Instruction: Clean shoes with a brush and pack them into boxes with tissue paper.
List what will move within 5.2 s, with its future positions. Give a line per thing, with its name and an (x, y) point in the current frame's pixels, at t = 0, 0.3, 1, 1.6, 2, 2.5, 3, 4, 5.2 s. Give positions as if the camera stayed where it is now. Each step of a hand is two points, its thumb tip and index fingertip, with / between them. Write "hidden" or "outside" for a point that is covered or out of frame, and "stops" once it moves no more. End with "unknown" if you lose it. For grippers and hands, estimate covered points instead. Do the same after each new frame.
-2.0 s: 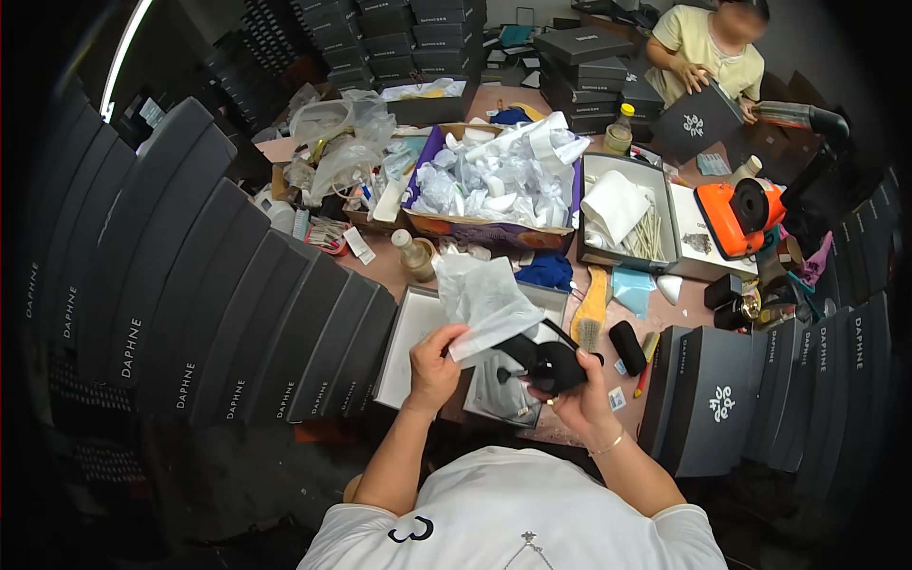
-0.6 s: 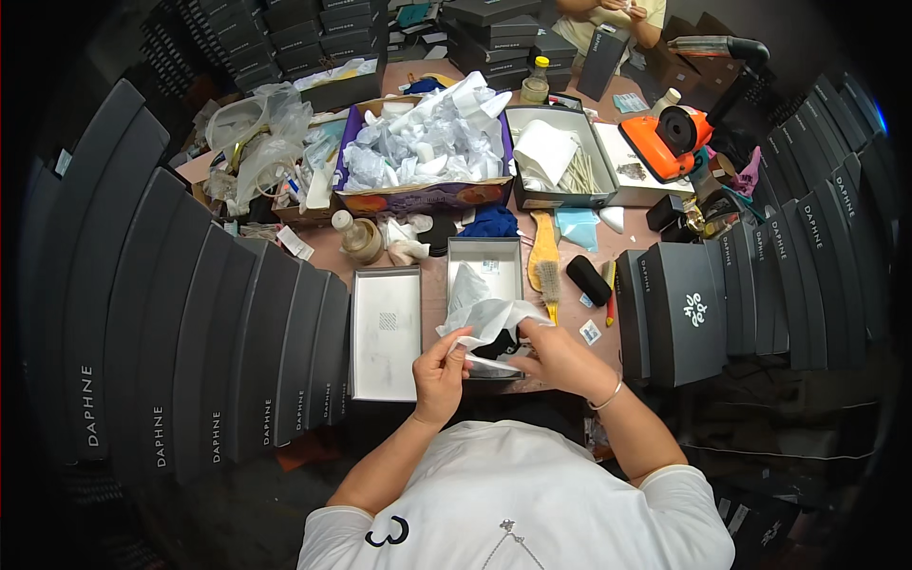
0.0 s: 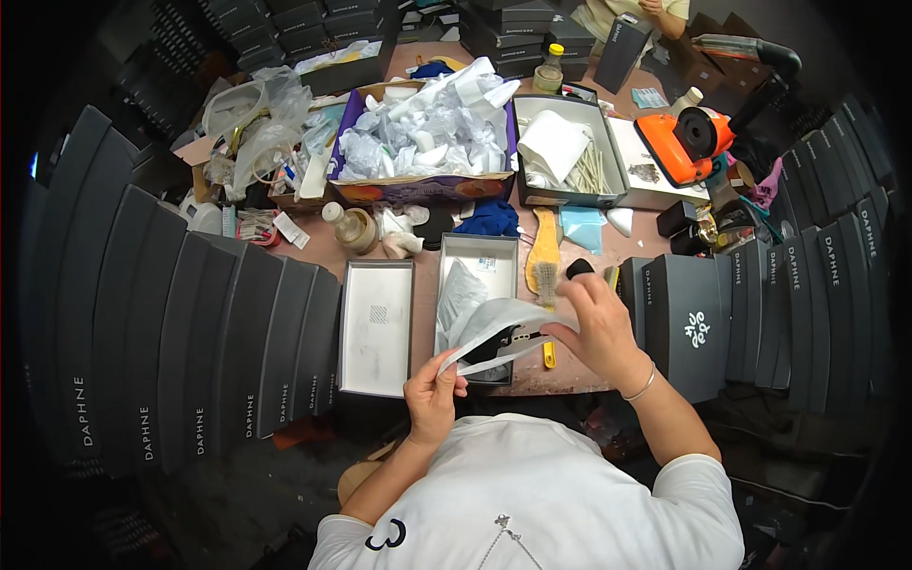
black pointed high-heel shoe: (492, 346) (482, 348) (491, 335) (489, 318) (491, 323) (450, 276) (363, 271) (491, 317) (487, 307)
white translucent shoe bag: (499, 331) (487, 359) (474, 323) (481, 306) (477, 307) (434, 261) (397, 322) (431, 287) hidden
left hand: (453, 366)/(459, 350) (388, 356)/(412, 356) (443, 322)/(447, 263) (455, 302)/(459, 280) (464, 358)/(470, 347) (444, 319)/(473, 313) (394, 317)/(417, 304) (396, 320)/(399, 314) (481, 358)/(482, 359)
right hand: (565, 317)/(562, 284) (508, 366)/(480, 353) (518, 363)/(524, 318) (485, 343)/(504, 308) (501, 305)/(508, 274) (463, 307)/(459, 274) (467, 403)/(471, 390) (482, 393)/(496, 372) (487, 363)/(496, 357)

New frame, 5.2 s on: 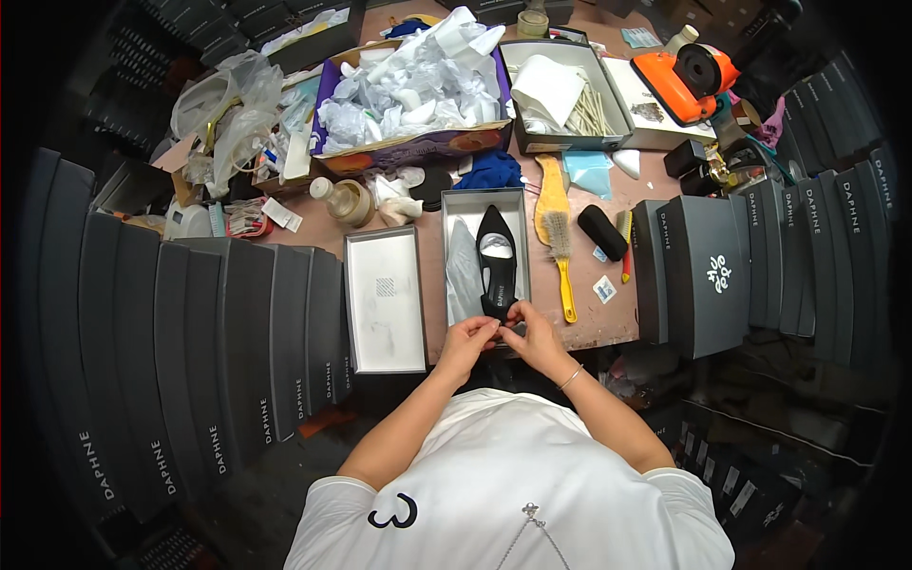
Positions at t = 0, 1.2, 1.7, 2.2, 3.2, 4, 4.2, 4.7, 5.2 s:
black pointed high-heel shoe: (496, 265) (494, 261) (494, 260) (500, 265) (509, 232) (498, 224) stops
white translucent shoe bag: hidden hidden hidden (540, 74) (555, 85) (539, 301) (490, 301) (472, 290) (501, 283)
left hand: (497, 321)/(497, 322) (490, 315)/(479, 311) (489, 318)/(482, 312) (494, 305)/(493, 313) (546, 260)/(537, 238) (492, 309)/(483, 307) (451, 305)/(455, 304) (414, 275)/(414, 270) (476, 284)/(470, 248)
right hand: (504, 326)/(512, 318) (509, 325)/(499, 304) (510, 320)/(509, 305) (541, 178)/(545, 158) (577, 70)/(585, 82) (504, 358)/(507, 354) (525, 355)/(538, 327) (514, 321)/(511, 318) (512, 313)/(514, 292)

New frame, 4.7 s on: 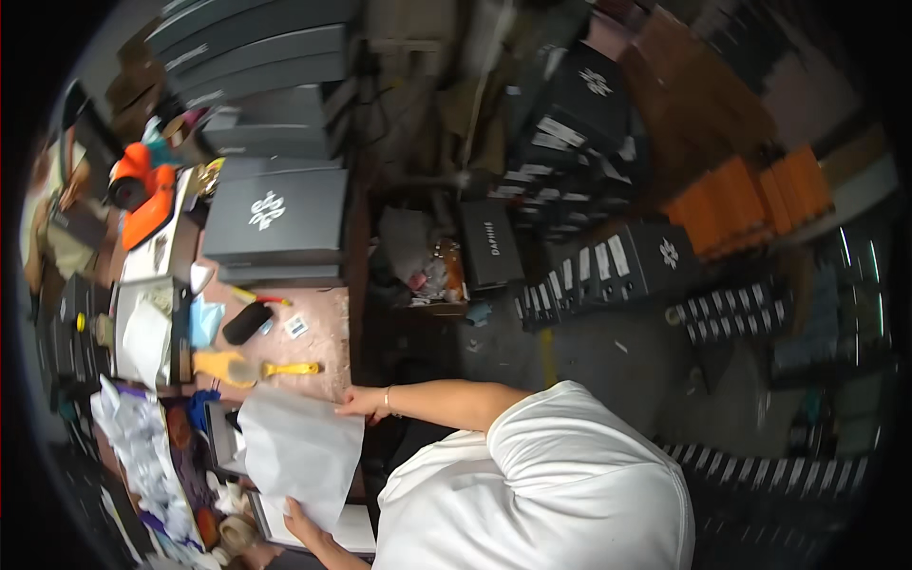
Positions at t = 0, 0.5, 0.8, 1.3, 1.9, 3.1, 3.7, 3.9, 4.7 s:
black pointed high-heel shoe: (227, 434) (227, 434) (227, 434) (227, 434) (227, 434) (237, 441) (266, 467) stops
white translucent shoe bag: (299, 449) (268, 446) (261, 446) (252, 493) (275, 517) (275, 549) (244, 555) (239, 551) (227, 500)
left hand: (286, 496)/(287, 491) (267, 467)/(238, 468) (277, 466)/(255, 460) (283, 527)/(287, 527) (336, 528)/(339, 524) (289, 548)/(280, 543) (273, 531)/(258, 523) (263, 513)/(249, 505) (303, 484)/(263, 480)
right hand: (331, 411)/(338, 405) (298, 434)/(283, 427) (297, 478)/(296, 472) (300, 528)/(299, 513) (315, 509)/(320, 491) (264, 432)/(245, 416) (244, 415)/(255, 445) (252, 400)/(259, 438) (261, 424)/(254, 437)

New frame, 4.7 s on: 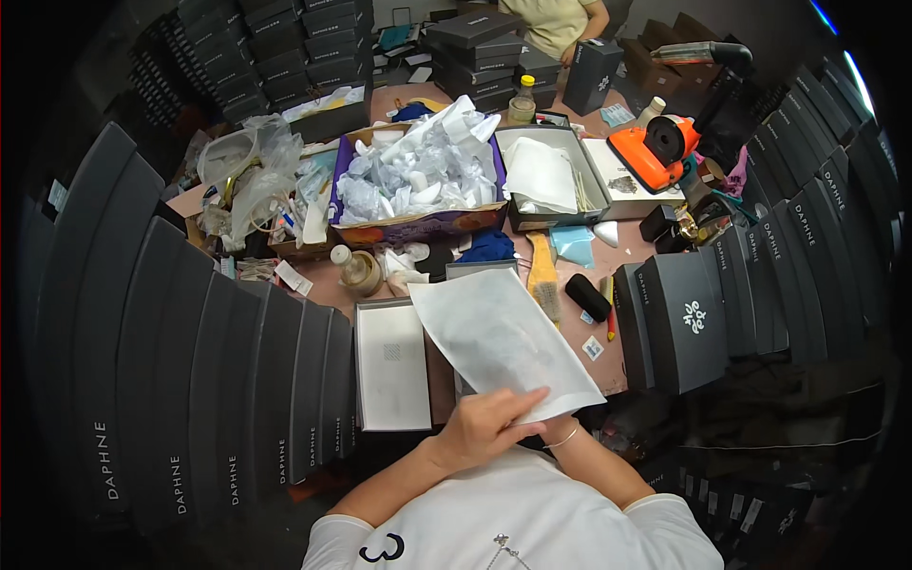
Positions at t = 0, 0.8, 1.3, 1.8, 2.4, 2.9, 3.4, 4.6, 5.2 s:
black pointed high-heel shoe: (502, 363) (566, 355) (522, 368) (510, 364) hidden hidden hidden hidden hidden
white translucent shoe bag: (502, 345) (583, 371) (562, 439) (515, 366) (482, 327) (488, 303) stops
dark gray shoebox lid with white interior: (392, 363) (392, 363) (392, 363) (392, 363) (392, 363) (417, 358) (387, 361) (395, 364) (395, 364)
left hand: (530, 423)/(536, 389) (553, 421)/(545, 431) (509, 445)/(516, 410) (464, 345)/(443, 317) (480, 384)/(483, 364) (423, 423)/(419, 417) (425, 410)/(416, 411) (396, 376)/(400, 354) (407, 357)/(406, 347)
right hand: (543, 354)/(517, 338) (537, 355)/(534, 310) (533, 470)/(537, 433) (524, 416)/(537, 363) (500, 338)/(504, 312) (547, 371)/(546, 349) (477, 374)/(479, 348) (509, 342)/(510, 336) (493, 396)/(479, 381)

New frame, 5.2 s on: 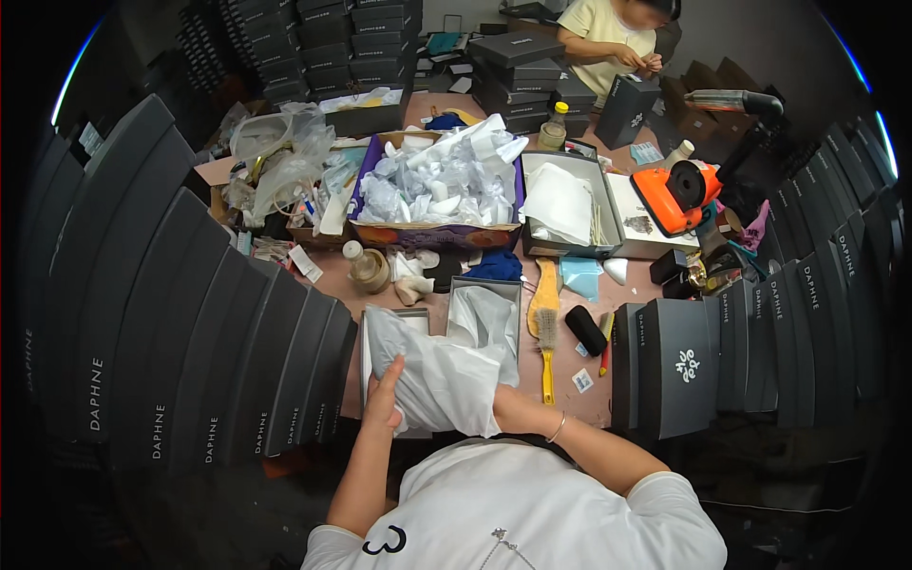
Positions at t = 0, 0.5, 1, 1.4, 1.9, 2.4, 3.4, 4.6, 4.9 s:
black pointed high-heel shoe: (435, 378) (451, 380) (491, 383) (501, 416) (514, 379) (464, 360) (460, 337) stops
white translucent shoe bag: (432, 373) (440, 376) (475, 374) (402, 268) (319, 137) (323, 188) (322, 197) stops
white translucent shoe bag: hidden hidden hidden hidden (559, 200) (559, 200) (506, 330) (394, 488) (408, 475)
left hand: (400, 357)/(402, 348) (393, 348)/(413, 347) (401, 375)/(417, 377) (321, 234)/(336, 225) (339, 153)/(333, 154) (339, 194)/(329, 183) (456, 341)/(464, 345) (381, 484)/(364, 452) (372, 485)/(367, 460)
right hand: (476, 410)/(466, 393) (473, 422)/(464, 394) (516, 406)/(510, 371) (557, 422)/(574, 421) (557, 372)/(566, 380) (481, 380)/(488, 369) (567, 321)/(546, 323) (384, 491)/(391, 501) (412, 484)/(424, 483)

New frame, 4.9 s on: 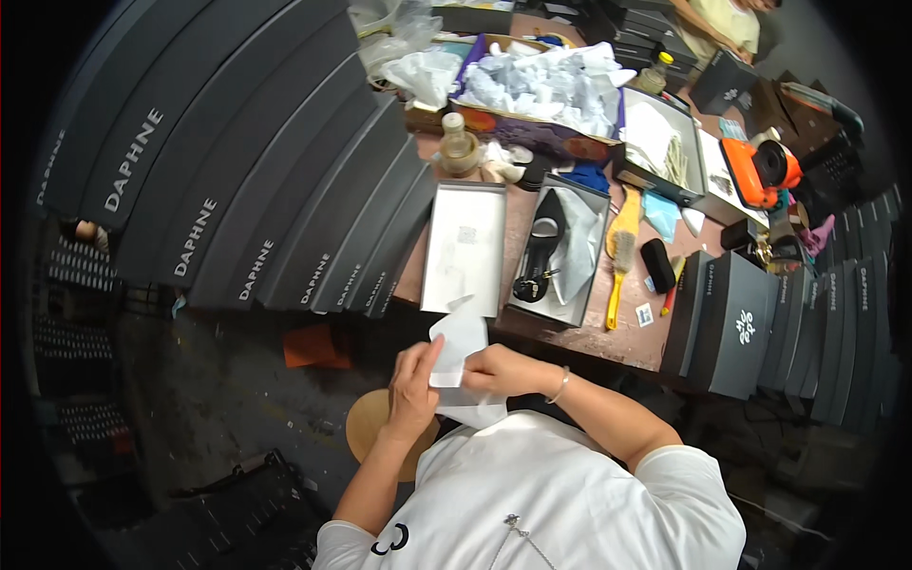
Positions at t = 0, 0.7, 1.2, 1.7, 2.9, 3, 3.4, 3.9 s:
black pointed high-heel shoe: (540, 245) (583, 290) (541, 328) (567, 324) (541, 235) (517, 219) hidden hidden
white translucent shoe bag: (463, 363) (483, 333) (453, 284) (517, 255) (544, 216) (515, 198) (542, 255) (584, 277)
dark gray shoebox lid with white interior: (465, 248) (465, 248) (465, 248) (465, 248) (465, 248) (465, 248) (463, 242) (539, 256)
left hand: (421, 369)/(427, 334) (456, 284)/(449, 280) (480, 285)/(479, 277) (524, 315)/(538, 294) (538, 244)/(541, 238) (544, 256)/(535, 239) (495, 288)/(490, 281) (485, 296)/(499, 302)
right hand: (467, 374)/(477, 377) (631, 325)/(617, 315) (608, 338)/(576, 327) (598, 340)/(582, 314) (578, 301)/(591, 268) (603, 303)/(598, 281) (533, 289)/(549, 266) (576, 298)/(601, 271)

